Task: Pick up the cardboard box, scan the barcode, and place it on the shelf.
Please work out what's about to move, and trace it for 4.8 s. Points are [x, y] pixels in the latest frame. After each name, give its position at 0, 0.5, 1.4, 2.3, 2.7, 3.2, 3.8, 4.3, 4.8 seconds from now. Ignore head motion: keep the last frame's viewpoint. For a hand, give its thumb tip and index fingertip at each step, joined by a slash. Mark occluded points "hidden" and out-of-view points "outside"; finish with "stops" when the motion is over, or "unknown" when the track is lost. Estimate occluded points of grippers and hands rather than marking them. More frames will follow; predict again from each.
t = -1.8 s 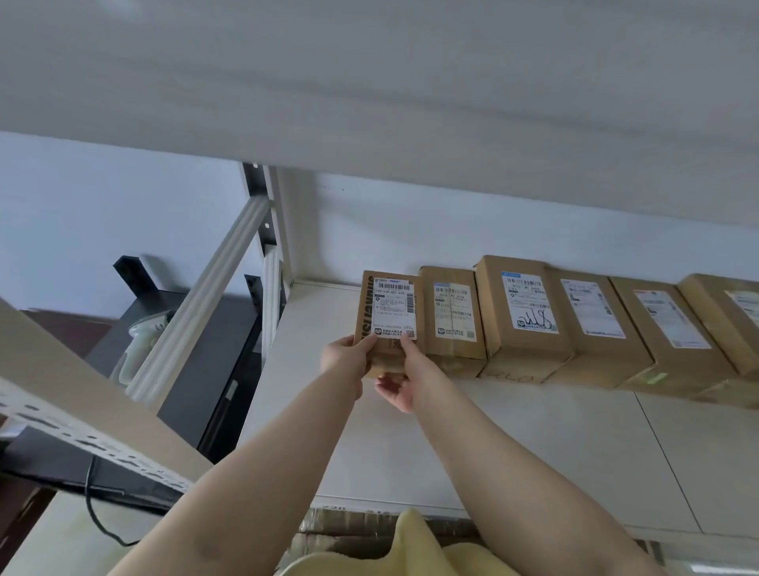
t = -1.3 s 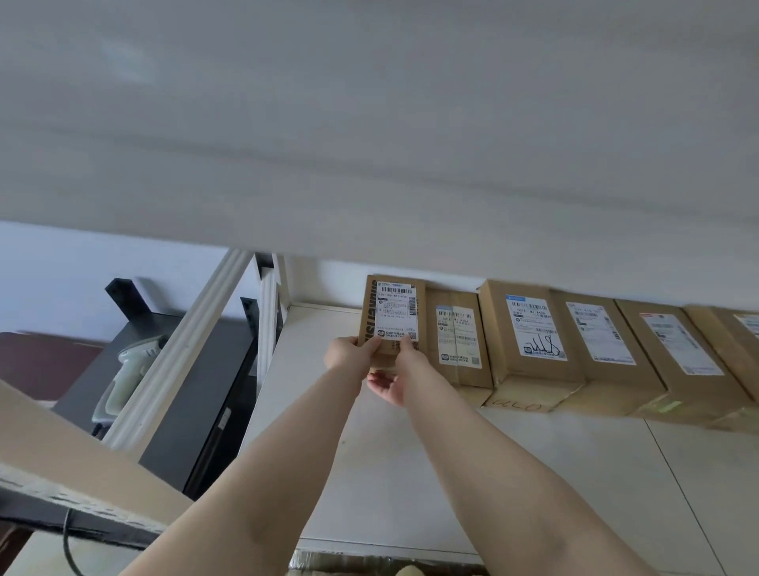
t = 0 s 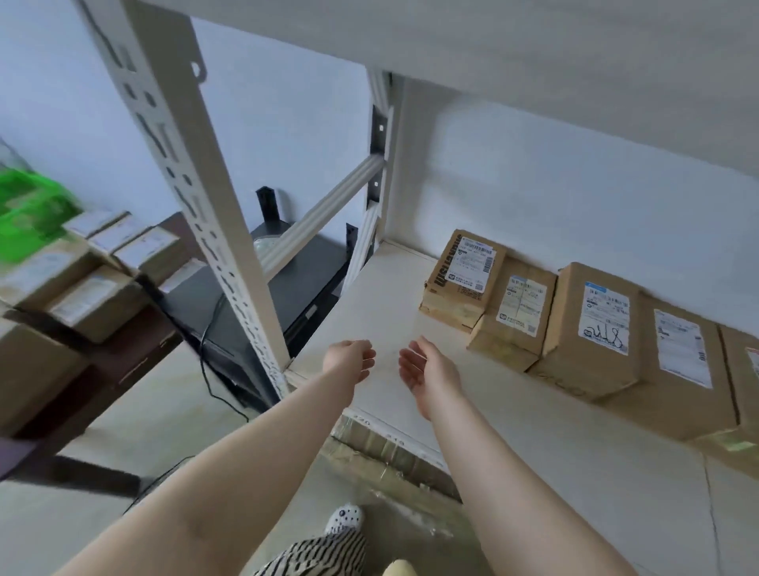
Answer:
tall taped cardboard box with red-marked label: [43, 274] [43, 274] [43, 274] [39, 275] [42, 278] [34, 280] outside outside [98, 186]
left hand: [368, 347]/[371, 350] [169, 408]/[173, 410] [9, 290]/[12, 293] [6, 266]/outside [11, 278]/[5, 276] [7, 283]/outside outside outside [54, 178]/[60, 188]
right hand: [415, 341]/[406, 349] [239, 383]/[232, 392] [45, 278]/[47, 291] [29, 268]/[35, 279] [17, 272]/[45, 283] [14, 276]/[48, 279] outside/[13, 255] outside [71, 176]/[106, 186]

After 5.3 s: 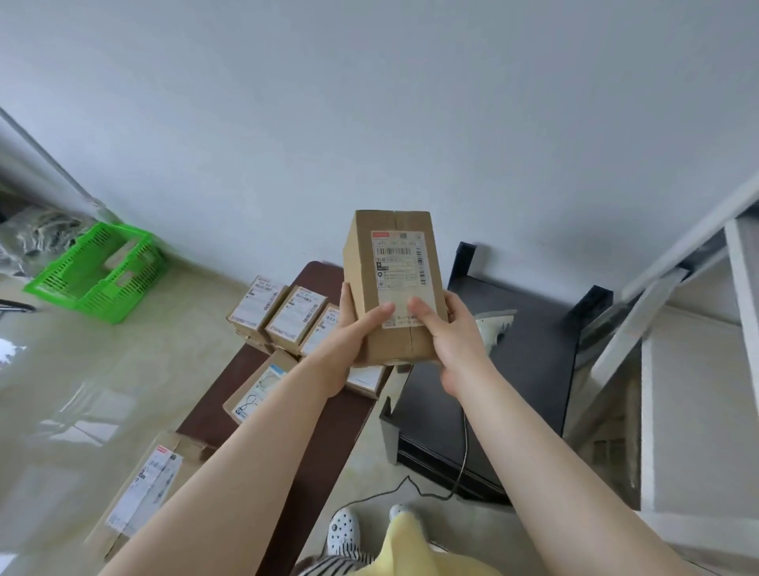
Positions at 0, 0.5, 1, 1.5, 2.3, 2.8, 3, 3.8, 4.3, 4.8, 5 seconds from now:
tall taped cardboard box with red-marked label: [395, 286] [417, 292] [398, 292] [355, 310] [351, 300] [340, 302] [340, 296] [344, 293] [357, 304] [386, 297] [388, 302]
gray handheld barcode scanner: [495, 327] [495, 327] [495, 327] [484, 336] [432, 295] [422, 295] [398, 286] [400, 293] [497, 334] [486, 338] [487, 339]
left hand: [391, 309]/[366, 279] [409, 321]/[369, 282] [395, 318]/[350, 282] [349, 330]/[313, 304] [344, 323]/[314, 291] [336, 328]/[306, 294] [340, 319]/[305, 293] [349, 314]/[303, 291] [354, 324]/[317, 302] [378, 320]/[353, 298] [381, 324]/[354, 302]
right hand: [408, 295]/[421, 287] [423, 302]/[433, 300] [443, 306]/[439, 313] [463, 348]/[498, 345] [439, 303]/[433, 311] [428, 302]/[422, 309] [394, 285]/[379, 296] [392, 281]/[381, 292] [488, 325]/[499, 336] [477, 340]/[490, 346] [477, 339]/[492, 348]

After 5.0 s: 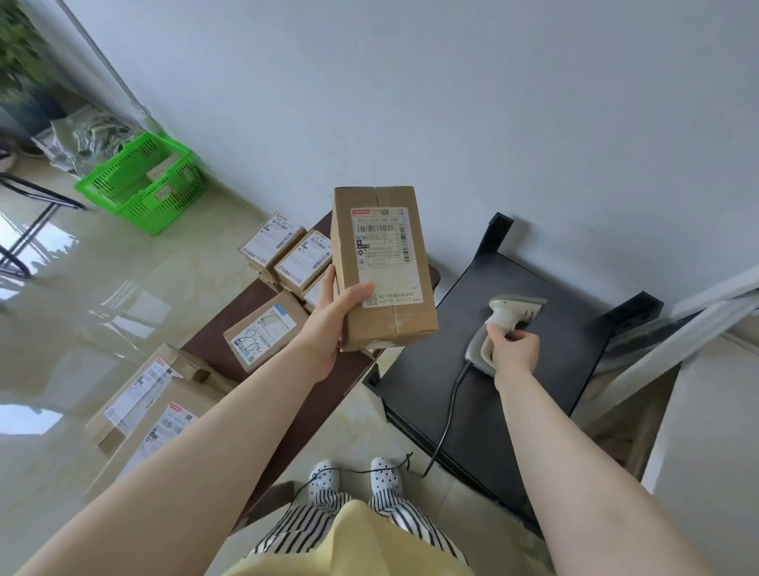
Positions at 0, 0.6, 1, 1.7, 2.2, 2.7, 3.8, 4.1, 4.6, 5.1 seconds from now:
tall taped cardboard box with red-marked label: [383, 266] [388, 303] [372, 523] outside outside outside outside outside outside outside
left hand: [376, 288]/[357, 258] [370, 357]/[353, 301] outside/[336, 548] outside outside outside outside outside outside outside
right hand: [489, 324]/[504, 336] [402, 341]/[408, 321] outside/[382, 556] outside outside outside outside outside outside outside

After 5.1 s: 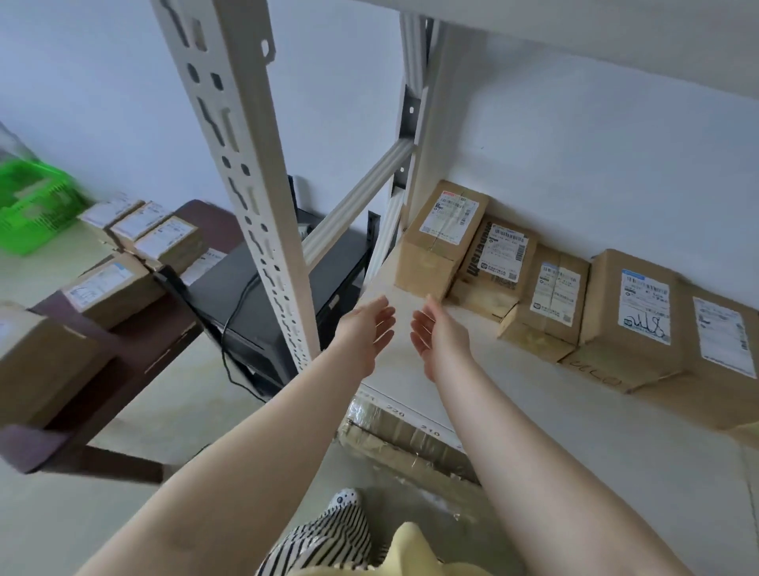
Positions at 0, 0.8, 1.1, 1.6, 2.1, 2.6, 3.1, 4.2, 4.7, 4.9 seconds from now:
cardboard box with blue-marked label and handwritten 8772: [109, 291] [109, 291] [109, 291] [109, 291] [119, 297] [136, 320] [120, 301] [212, 192] [252, 188] [236, 190]
left hand: [387, 300]/[389, 305] [115, 390]/[118, 391] [6, 327]/[9, 326] [35, 273]/[36, 273] [69, 270]/[61, 268] [95, 293]/[82, 300] [77, 276]/[68, 290] [146, 174]/[162, 172] [182, 173]/[205, 168] [179, 179]/[192, 171]
right hand: [426, 299]/[417, 312] [152, 361]/[152, 374] [70, 319]/[74, 333] [78, 267]/[84, 280] [99, 275]/[128, 295] [105, 289]/[132, 298] [81, 273]/[112, 268] [170, 164]/[186, 170] [218, 163]/[237, 174] [252, 192]/[271, 205]

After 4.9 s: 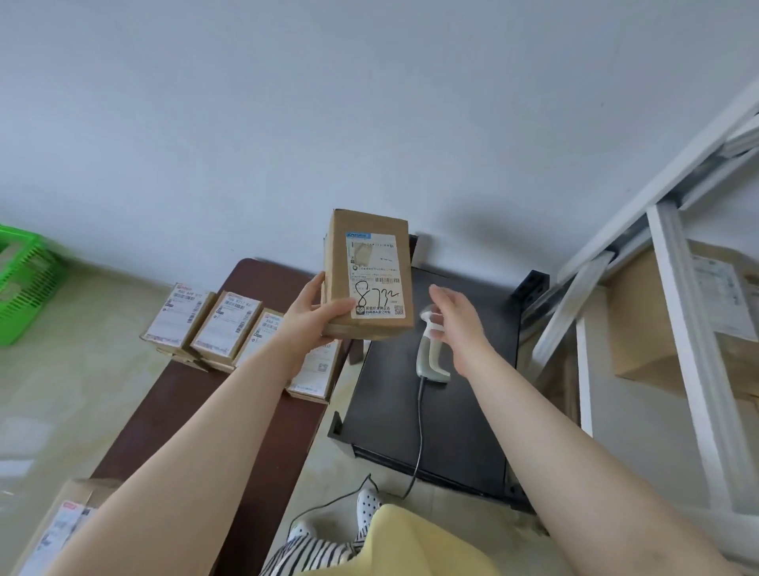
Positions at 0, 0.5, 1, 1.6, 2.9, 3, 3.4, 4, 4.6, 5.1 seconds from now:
cardboard box with blue-marked label and handwritten 8772: [370, 272] [338, 293] [326, 283] [325, 278] [334, 306] [335, 308] [351, 322] outside outside outside
gray handheld barcode scanner: [431, 347] [434, 333] [428, 297] [393, 308] [440, 343] [443, 343] [444, 346] [444, 346] [444, 346] hidden
left hand: [359, 306]/[340, 273] [331, 321]/[302, 293] [327, 311]/[290, 287] [334, 305]/[291, 285] [338, 340]/[301, 318] [334, 345]/[302, 321] [351, 377]/[317, 343] outside outside outside
right hand: [429, 288]/[436, 293] [419, 339]/[453, 345] [427, 292]/[420, 300] [390, 290]/[375, 312] [431, 341]/[450, 350] [432, 341]/[452, 351] [409, 333]/[410, 339] outside outside outside

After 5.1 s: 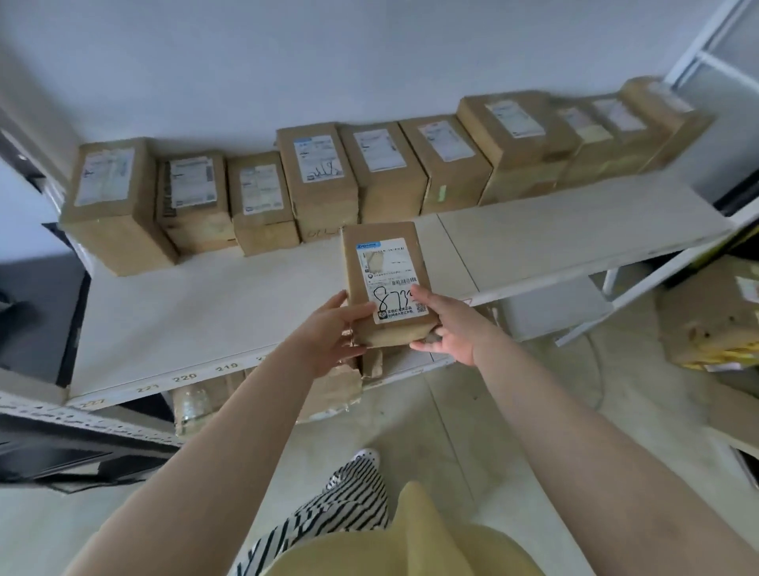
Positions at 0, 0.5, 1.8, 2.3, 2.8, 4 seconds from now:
cardboard box with blue-marked label and handwritten 8772: [389, 283] [541, 201] [747, 153] [754, 146] outside outside
left hand: [376, 308]/[360, 294] [517, 238]/[483, 230] [722, 180]/[685, 200] [715, 176]/[685, 195] [711, 182]/[698, 188] [530, 232]/[529, 231]
right hand: [405, 290]/[404, 302] [543, 226]/[532, 241] [743, 176]/[733, 188] [733, 175]/[717, 193] [729, 174]/[715, 197] [588, 197]/[586, 203]

